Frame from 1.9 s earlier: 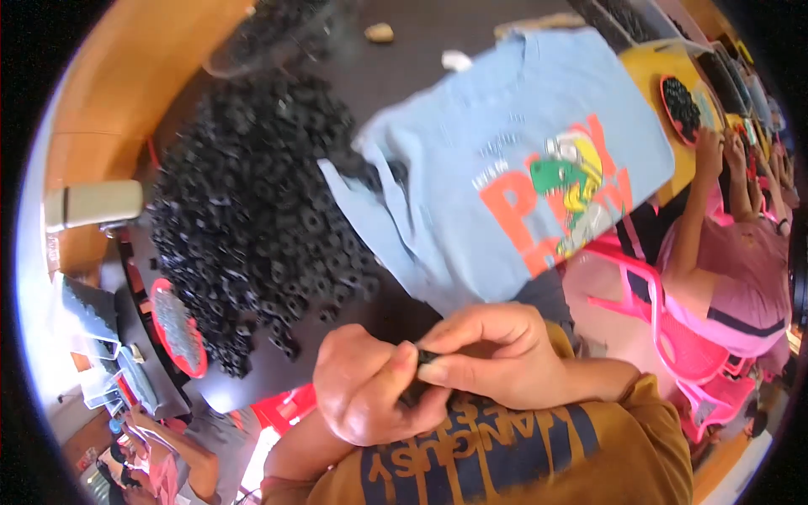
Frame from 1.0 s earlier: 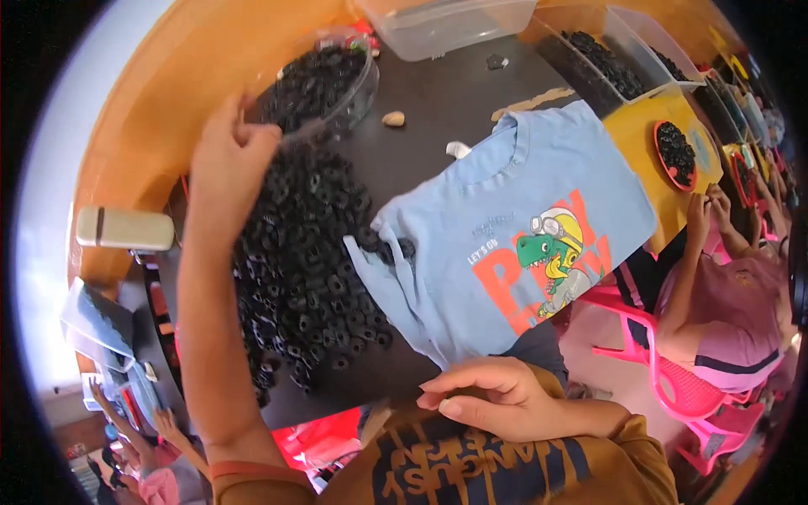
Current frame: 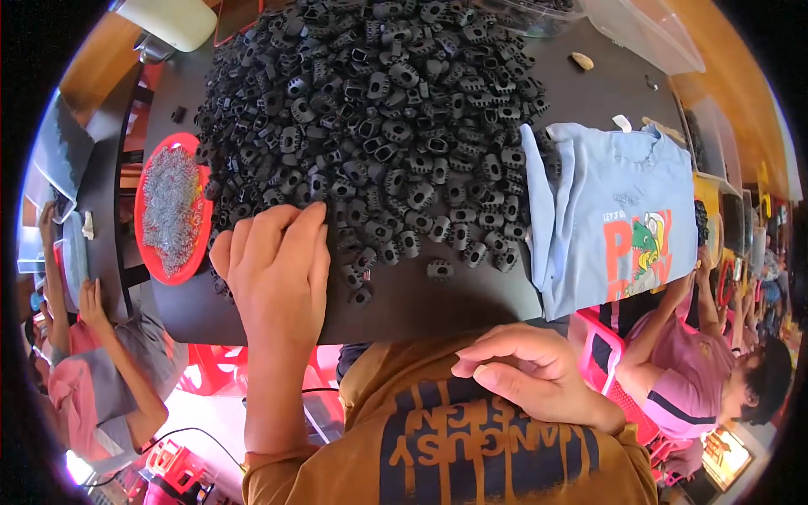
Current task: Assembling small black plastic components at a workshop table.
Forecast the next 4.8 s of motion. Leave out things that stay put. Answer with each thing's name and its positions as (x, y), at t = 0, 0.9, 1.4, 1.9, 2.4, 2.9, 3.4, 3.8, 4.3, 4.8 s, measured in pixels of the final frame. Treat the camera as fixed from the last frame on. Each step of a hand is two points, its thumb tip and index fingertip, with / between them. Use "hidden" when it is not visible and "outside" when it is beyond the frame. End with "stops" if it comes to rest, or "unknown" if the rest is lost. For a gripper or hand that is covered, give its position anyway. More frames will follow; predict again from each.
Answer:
black cord lock housing: (439, 269) (436, 271) (526, 339) (609, 325) (609, 303) (648, 276) (651, 270) (654, 265) hidden hidden
small black plastic plunger: hidden (328, 303) (426, 309) hidden hidden hidden hidden hidden hidden hidden
small metal spring: hidden hidden hidden hidden hidden (614, 231) (624, 257) (629, 258) (623, 240) (616, 238)
left hand: (315, 233)/(314, 209) (313, 302)/(312, 272) (391, 298)/(425, 293) (588, 247)/(594, 238) (593, 198)/(602, 191) (605, 229)/(616, 225) (612, 257)/(618, 249) (638, 249)/(620, 272) (626, 249)/(616, 232) (623, 214)/(607, 227)
right hand: (482, 375)/(464, 359) (450, 295)/(446, 266) (508, 361)/(515, 331) (584, 344)/(598, 319) (587, 315)/(605, 295) (629, 286)/(634, 260) (629, 275)/(636, 260) (622, 272)/(647, 249) (617, 259)/(635, 243) (610, 263)/(632, 248)

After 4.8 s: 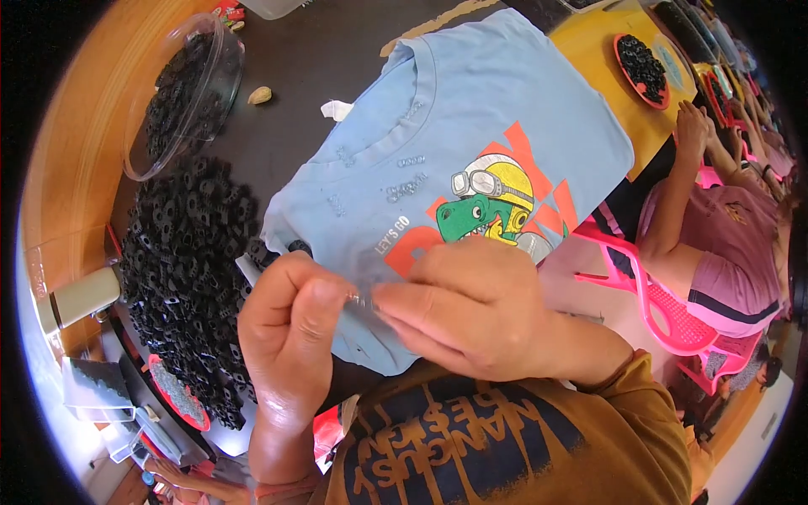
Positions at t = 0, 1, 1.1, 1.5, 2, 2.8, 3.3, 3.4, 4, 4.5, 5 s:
black cord lock housing: hidden (373, 388) (371, 396) (365, 414) (368, 408) (354, 409) (362, 407) (361, 409) (365, 414) (374, 419) (372, 416)
small black plastic plunger: hidden hidden hidden hidden hidden (341, 404) (337, 413) (336, 413) (345, 412) (358, 414) (361, 416)
small metal spring: (359, 299) (365, 398) (363, 402) (362, 404) (362, 408) (350, 409) (359, 406) (357, 409) hidden hidden hidden
left hand: (330, 281)/(340, 295) (353, 406)/(343, 391) (354, 407)/(343, 393) (354, 419)/(343, 402) (294, 416)/(268, 371) (347, 398)/(324, 397) (335, 422)/(319, 406) (331, 423)/(322, 403) (336, 416)/(326, 401) (347, 421)/(344, 411) (364, 416)/(353, 409)
right hand: (404, 304)/(395, 289) (380, 396)/(369, 383) (377, 405)/(367, 393) (376, 425)/(359, 412) (379, 422)/(365, 406) (369, 422)/(341, 406) (381, 420)/(353, 401) (377, 419)/(353, 403) (376, 418)/(360, 406) (383, 428)/(366, 413) (383, 423)/(371, 413)

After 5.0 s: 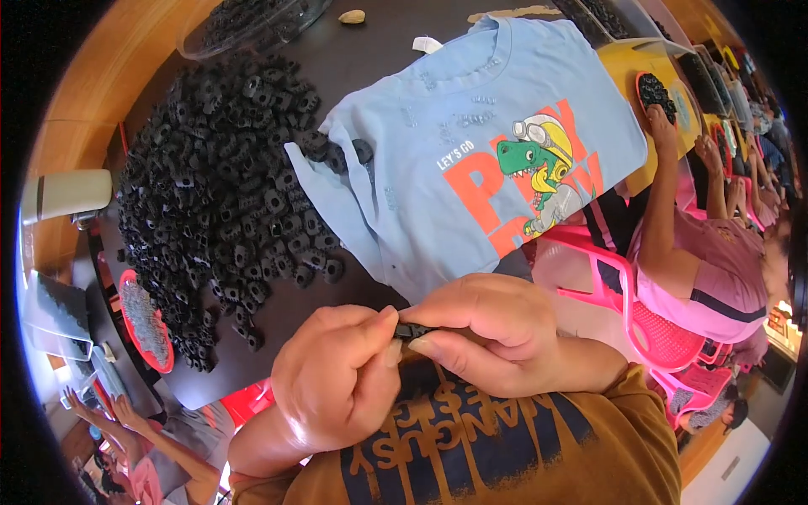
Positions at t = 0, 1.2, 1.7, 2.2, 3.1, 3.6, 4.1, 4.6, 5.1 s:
black cord lock housing: hidden hidden hidden hidden (354, 352) (458, 269) (505, 228) (475, 270) (430, 333)
small metal spring: hidden hidden hidden hidden hidden hidden hidden (426, 284) (422, 337)
left hand: (394, 339)/(394, 317) (232, 31)/(218, 20) (193, 264)/(188, 238) (275, 301)/(248, 285) (334, 351)/(333, 340) (403, 215)/(408, 198) (423, 149)/(434, 128) (404, 297)/(409, 272) (394, 341)/(402, 328)
right hand: (423, 343)/(416, 323) (457, 292)/(433, 263) (434, 307)/(414, 287) (380, 357)/(356, 344) (376, 357)/(350, 317) (456, 287)/(460, 258) (511, 248)/(501, 206) (471, 291)/(460, 253) (423, 341)/(427, 314)

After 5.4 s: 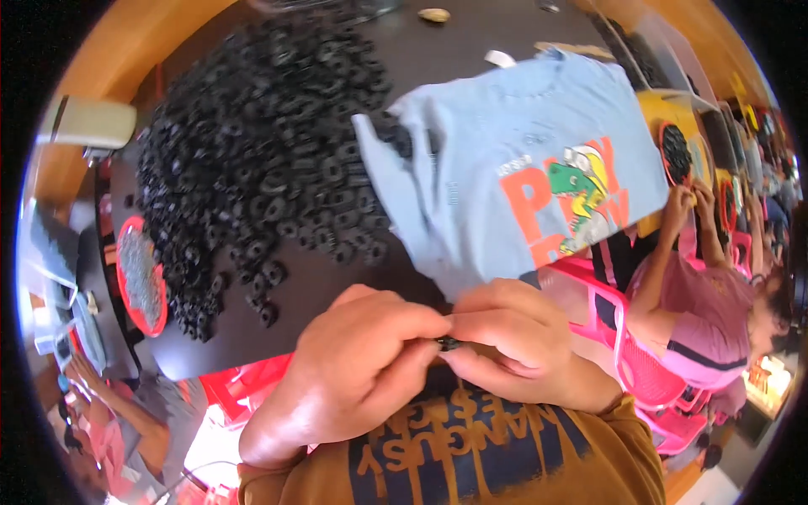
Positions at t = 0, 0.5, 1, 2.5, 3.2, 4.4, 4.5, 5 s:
black cord lock housing: (448, 343) (404, 351) (394, 327) (384, 342) (397, 349) (396, 337) (399, 334) (390, 345)
small metal spring: (446, 343) (402, 352) (390, 327) (377, 342) (391, 349) hidden hidden hidden
small black plastic plunger: hidden hidden hidden (346, 351) (353, 352) (378, 336) (376, 335) (374, 342)
left hand: (427, 347)/(442, 326) (379, 361)/(365, 338) (264, 301)/(247, 281) (327, 352)/(338, 333) (343, 355)/(355, 333) (364, 337)/(377, 316) (360, 342)/(376, 323) (360, 344)/(374, 328)
right hand: (449, 351)/(453, 332) (408, 363)/(396, 338) (389, 344)/(382, 317) (386, 364)/(375, 332) (398, 372)/(387, 342) (397, 353)/(398, 334) (400, 354)/(396, 331) (398, 362)/(389, 338)

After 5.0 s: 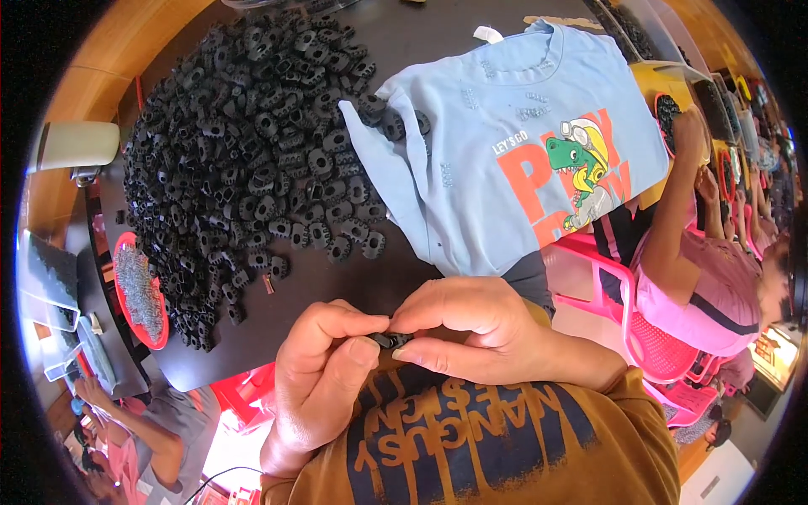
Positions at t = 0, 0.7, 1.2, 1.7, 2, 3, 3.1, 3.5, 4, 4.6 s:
black cord lock housing: (398, 341) (401, 342) (408, 353) (409, 334) (427, 326) hidden hidden hidden hidden hidden
left hand: (366, 343)/(379, 325) (382, 346)/(387, 320) (399, 356)/(400, 324) (406, 338)/(402, 311) (422, 329)/(424, 289) outside (358, 11)/outside (346, 292)/(345, 264) (372, 271)/(365, 244) (374, 260)/(363, 237)
right hand: (407, 357)/(396, 333) (410, 353)/(408, 333) (414, 367)/(411, 356) (417, 348)/(413, 347) (449, 334)/(428, 331) (491, 243)/(491, 239) (498, 251)/(511, 250) (481, 282)/(500, 282) (468, 268)/(485, 270) (468, 268)/(482, 270)

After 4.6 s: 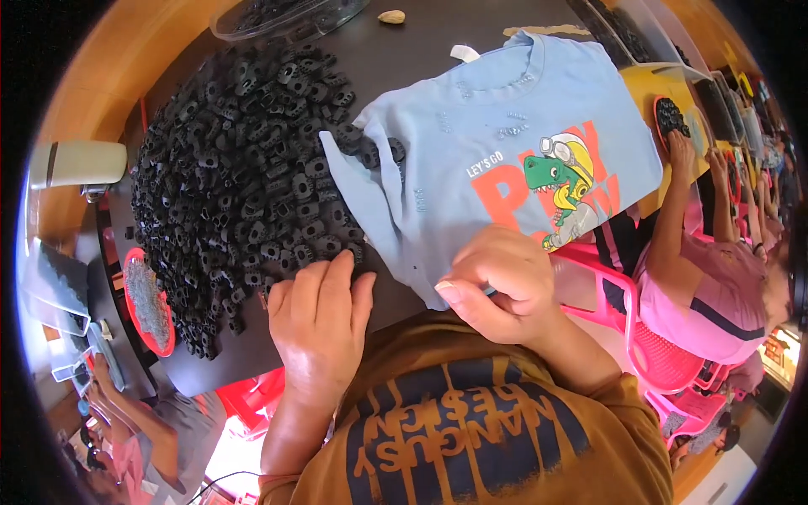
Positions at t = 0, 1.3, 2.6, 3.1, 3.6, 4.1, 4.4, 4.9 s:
black cord lock housing: hidden (491, 260) (445, 307) (447, 269) (459, 266) (463, 263) (465, 265) (395, 346)
small metal spring: hidden hidden (441, 307) (447, 267) (462, 264) (465, 261) (467, 262) (394, 346)
left hand: (360, 278)/(347, 257) (401, 218)/(408, 188) (397, 327)/(400, 272) (307, 322)/(298, 299) (300, 315)/(278, 290) (225, 331)/(210, 315) (227, 325)/(213, 307) (259, 356)/(250, 341)
right hand: (444, 287)/(459, 288) (484, 283)/(488, 246) (443, 321)/(440, 288) (437, 293)/(433, 257) (449, 286)/(446, 257) (455, 281)/(452, 250) (459, 282)/(455, 252) (394, 364)/(372, 332)

